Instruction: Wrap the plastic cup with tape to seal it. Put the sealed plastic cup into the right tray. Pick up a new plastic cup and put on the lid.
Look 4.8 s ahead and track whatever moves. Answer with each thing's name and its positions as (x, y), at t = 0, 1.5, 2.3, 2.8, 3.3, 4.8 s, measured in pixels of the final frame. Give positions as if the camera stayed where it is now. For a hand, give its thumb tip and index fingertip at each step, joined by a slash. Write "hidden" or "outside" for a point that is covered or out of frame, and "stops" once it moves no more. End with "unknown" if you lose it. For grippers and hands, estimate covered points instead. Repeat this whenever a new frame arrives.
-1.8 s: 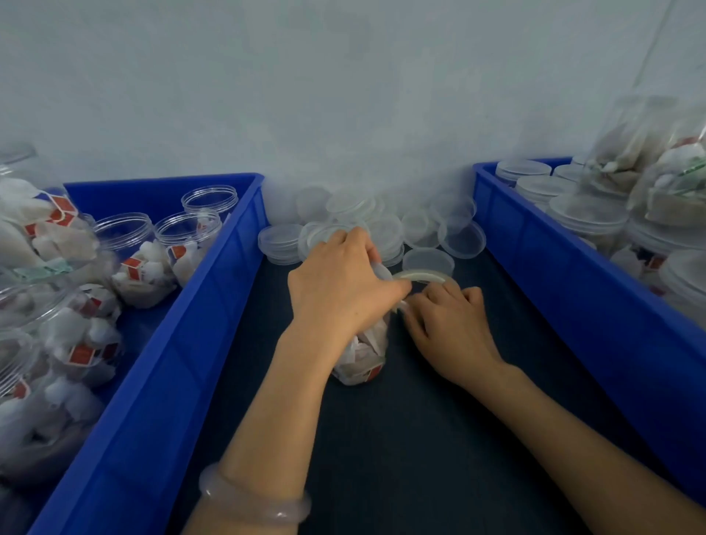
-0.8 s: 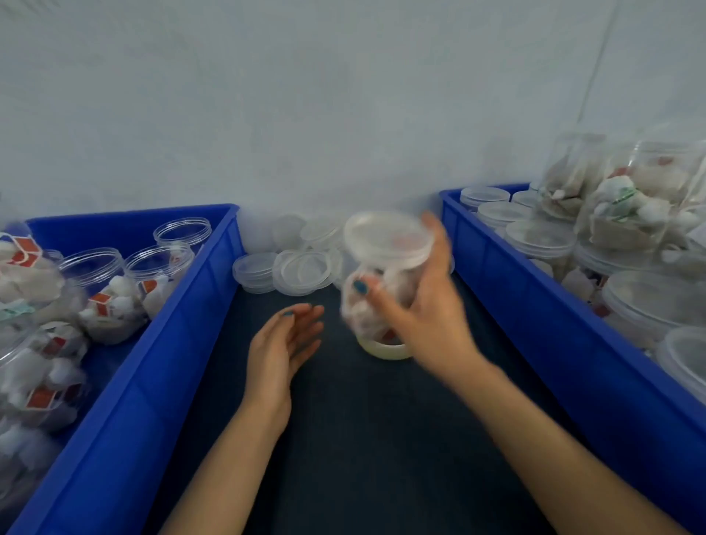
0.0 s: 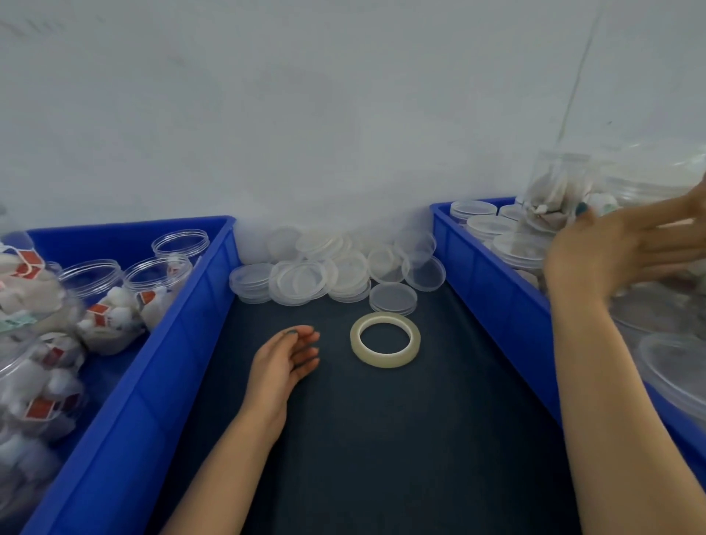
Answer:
translucent round plastic lid: (424, 271) (424, 271) (424, 271) (424, 271) (424, 271) (421, 237)

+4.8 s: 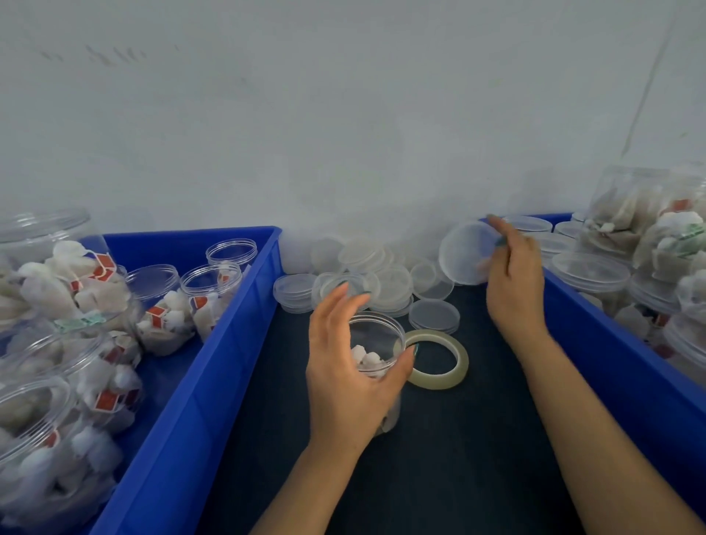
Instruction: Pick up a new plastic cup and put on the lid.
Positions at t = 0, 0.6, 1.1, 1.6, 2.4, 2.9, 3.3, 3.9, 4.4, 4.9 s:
roll of clear tape: (435, 359) (435, 359) (435, 359) (435, 359) (435, 359) (435, 359) (435, 359) (435, 359) (433, 358) (434, 329)
clear plastic cup of tea bags: (372, 372) (372, 373) (374, 378) (383, 330) (372, 321) (388, 338) (379, 333) (372, 338) (374, 348) (373, 346)
translucent round plastic lid: (471, 253) (369, 331) (356, 327) (402, 287) (399, 281) (412, 292) (402, 294) (375, 298) (375, 320) (373, 318)
left hand: (413, 347)/(366, 293) (409, 350)/(354, 296) (405, 366)/(336, 309) (412, 372)/(364, 316) (398, 351)/(342, 308) (369, 335)/(358, 320) (405, 368)/(364, 305) (408, 377)/(355, 310) (408, 392)/(362, 330) (413, 384)/(335, 296)
right hand: (504, 242)/(497, 217) (374, 309)/(353, 299) (324, 345)/(335, 297) (378, 280)/(363, 265) (387, 261)/(367, 255) (389, 276)/(364, 264) (386, 276)/(367, 277) (357, 295)/(357, 272) (448, 389)/(447, 367) (427, 323)/(428, 331)

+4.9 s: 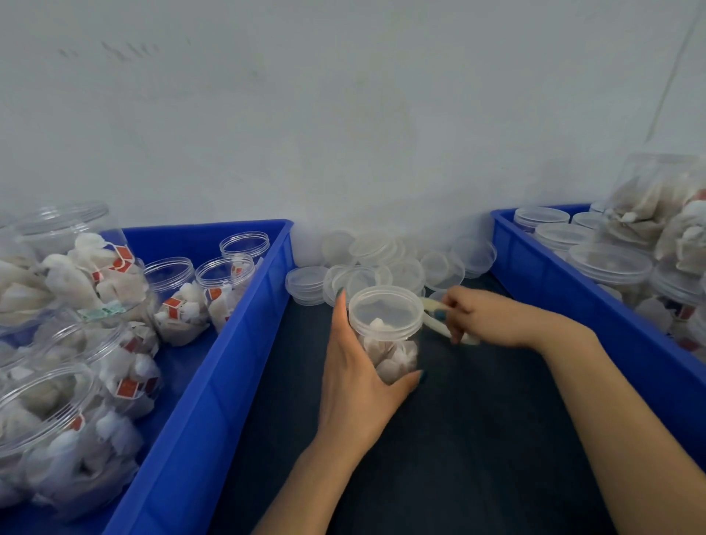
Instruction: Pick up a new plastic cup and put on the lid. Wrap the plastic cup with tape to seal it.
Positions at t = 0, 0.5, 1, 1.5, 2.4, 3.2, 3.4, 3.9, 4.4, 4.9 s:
roll of clear tape: (447, 321) (394, 304) (401, 302) (396, 296) (402, 297) (456, 262) (463, 288) (466, 281) (459, 285) (455, 289)
clear plastic cup of tea bags: (386, 336) (395, 358) (398, 351) stops
left hand: (425, 376)/(347, 288) (380, 322)/(357, 273) (363, 316)/(362, 300) (354, 306)/(352, 307) (372, 311)/(349, 321) (377, 321)/(365, 332) (379, 348)/(366, 358) (355, 342)/(346, 352) (392, 334)/(364, 285) (463, 321)/(391, 267)
right hand: (440, 315)/(441, 323) (396, 344)/(399, 331) (406, 333)/(410, 328) (405, 334)/(409, 328) (407, 319)/(408, 325) (462, 274)/(474, 289) (462, 298)/(477, 308) (460, 299)/(476, 307) (456, 298)/(465, 306) (452, 300)/(460, 309)

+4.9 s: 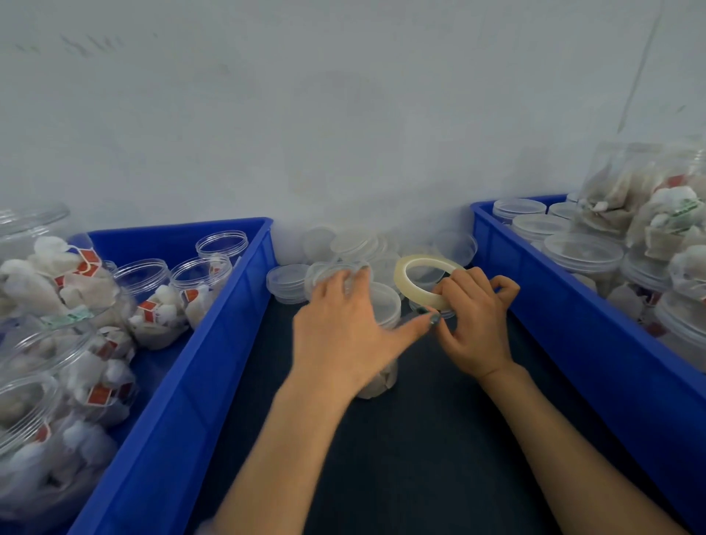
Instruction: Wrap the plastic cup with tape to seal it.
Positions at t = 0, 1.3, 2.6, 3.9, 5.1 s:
roll of clear tape: (430, 282) (419, 303) (425, 291) (450, 276) (404, 291)
clear plastic cup of tea bags: (368, 344) (378, 353) (369, 365) (362, 363) (371, 368)
translucent round plastic lid: (367, 306) (379, 308) (371, 316) (360, 321) (369, 326)
left hand: (436, 314)/(367, 263) (426, 319)/(383, 285) (411, 340)/(397, 298) (405, 352)/(391, 307) (426, 364)/(391, 295)
right hand: (428, 293)/(438, 302) (415, 299)/(438, 325) (413, 307)/(435, 321) (434, 292)/(458, 307) (400, 298)/(407, 314)

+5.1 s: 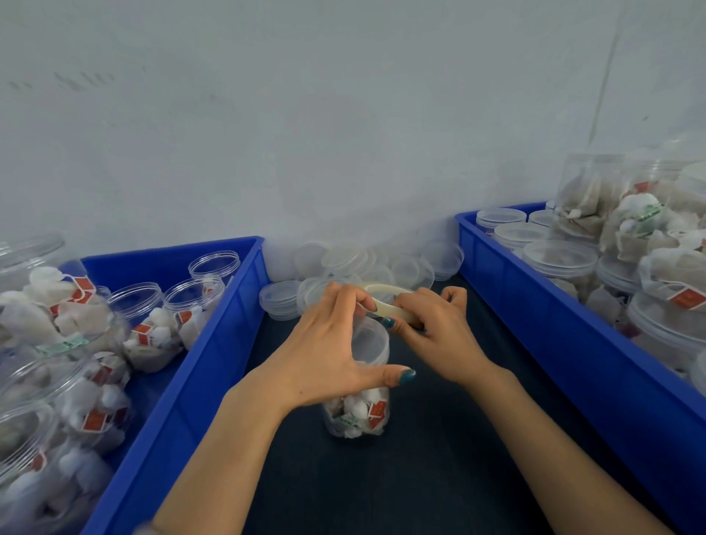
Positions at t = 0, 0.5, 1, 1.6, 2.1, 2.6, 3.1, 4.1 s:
roll of clear tape: (390, 303) (400, 304) (392, 303) (379, 288) (392, 248) (410, 342) (394, 355) (394, 355)
clear plastic cup of tea bags: (355, 381) (363, 382) (356, 382) (357, 379) (382, 375) (362, 392) (352, 382) (549, 191)
translucent round plastic lid: (355, 340) (357, 340) (349, 332) (351, 331) (383, 350) (360, 339) (349, 349) (551, 156)
left hand: (413, 373)/(378, 308) (408, 342)/(373, 305) (385, 331)/(356, 307) (384, 327)/(352, 312) (421, 357)/(393, 327) (396, 325)/(371, 314) (302, 333)/(336, 322) (324, 350)/(347, 351)
right hand: (387, 311)/(396, 325) (393, 312)/(394, 316) (385, 312)/(394, 324) (386, 304)/(383, 320) (379, 260)/(390, 276) (394, 359)/(388, 366) (351, 380)/(364, 314) (508, 171)/(590, 131)

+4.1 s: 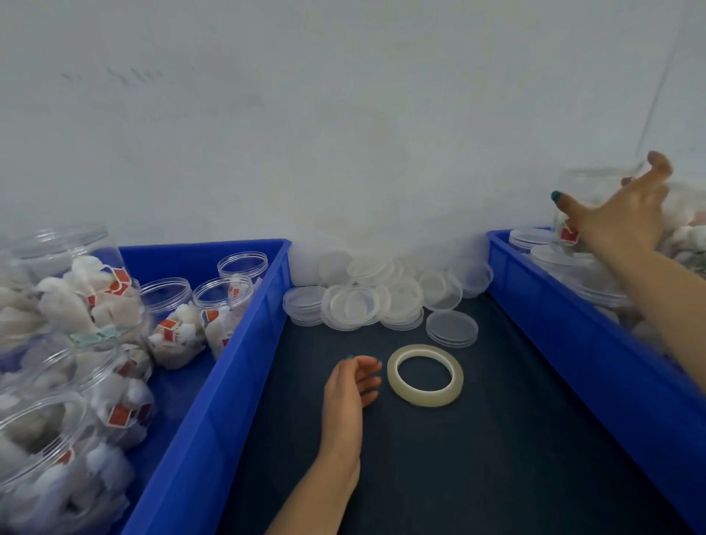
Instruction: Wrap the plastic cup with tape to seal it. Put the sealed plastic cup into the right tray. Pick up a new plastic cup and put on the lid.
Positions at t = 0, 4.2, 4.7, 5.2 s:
clear plastic cup of tea bags: (596, 215) (657, 228) stops
translucent round plastic lid: (601, 180) (668, 190) stops
clear plastic cup of tea bags: (61, 463) hidden hidden (395, 383)

